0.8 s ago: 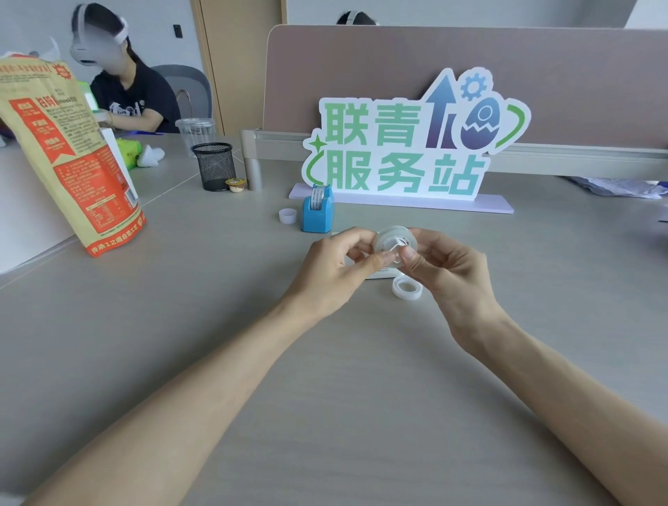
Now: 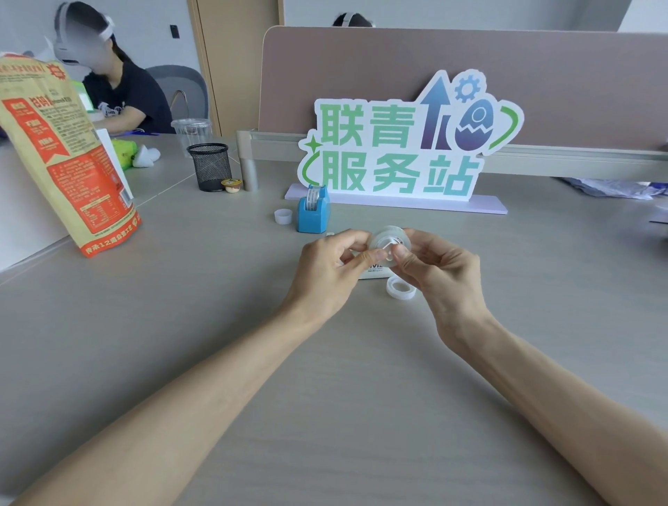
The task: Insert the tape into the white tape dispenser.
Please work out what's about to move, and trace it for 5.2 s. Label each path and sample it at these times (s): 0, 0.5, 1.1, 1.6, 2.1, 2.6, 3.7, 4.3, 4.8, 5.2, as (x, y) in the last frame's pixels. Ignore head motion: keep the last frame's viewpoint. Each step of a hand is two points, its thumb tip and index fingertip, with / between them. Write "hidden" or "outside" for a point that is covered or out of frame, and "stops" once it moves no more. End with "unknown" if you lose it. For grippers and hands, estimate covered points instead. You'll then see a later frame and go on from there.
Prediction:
clear tape roll with white hub: (389, 244) (386, 250) (395, 242) (398, 239) (397, 241) (391, 240) (379, 236) (372, 240) stops
white tape dispenser: (374, 271) (374, 271) (374, 271) (374, 271) (374, 271) (374, 271) (374, 271) (374, 271) (374, 271) (358, 262)
left hand: (384, 250)/(383, 249) (365, 228)/(378, 223) (384, 251)/(385, 227) (389, 255)/(385, 222) (377, 242)/(379, 234) (361, 237)/(363, 241) (348, 234)/(349, 232) (348, 236)/(349, 232) (344, 235)/(346, 231) (317, 225)/(305, 207)
right hand: (394, 248)/(390, 238) (393, 252)/(381, 246) (402, 241)/(385, 247) (405, 239)/(399, 242) (403, 240)/(399, 241) (394, 252)/(394, 233) (396, 237)/(384, 221) (390, 242)/(378, 228) (380, 237)/(380, 219) (385, 235)/(384, 223)

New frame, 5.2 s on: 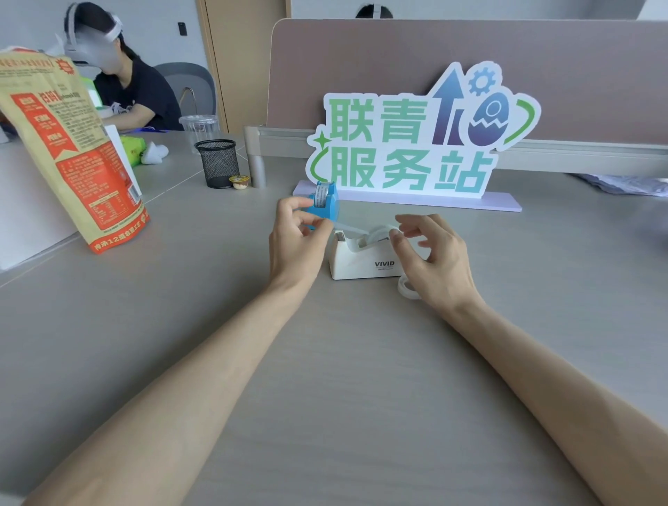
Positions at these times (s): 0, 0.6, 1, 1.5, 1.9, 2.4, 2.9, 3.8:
clear tape roll with white hub: (382, 238) (381, 238) (382, 238) (382, 238) (382, 238) (381, 239) (370, 239) (379, 199)
white tape dispenser: (374, 261) (373, 260) (373, 261) (373, 261) (373, 260) (373, 260) (370, 257) (379, 216)
left hand: (327, 222)/(314, 203) (304, 224)/(289, 203) (308, 228)/(293, 210) (325, 251)/(322, 234) (324, 262)/(318, 254) (346, 236)/(354, 261) (373, 277)/(363, 245) (368, 232)/(352, 235)
right hand: (397, 232)/(396, 220) (397, 235)/(393, 231) (397, 234)/(394, 229) (397, 236)/(393, 231) (398, 237)/(394, 227) (424, 218)/(403, 232) (376, 256)/(391, 245) (407, 284)/(405, 255)

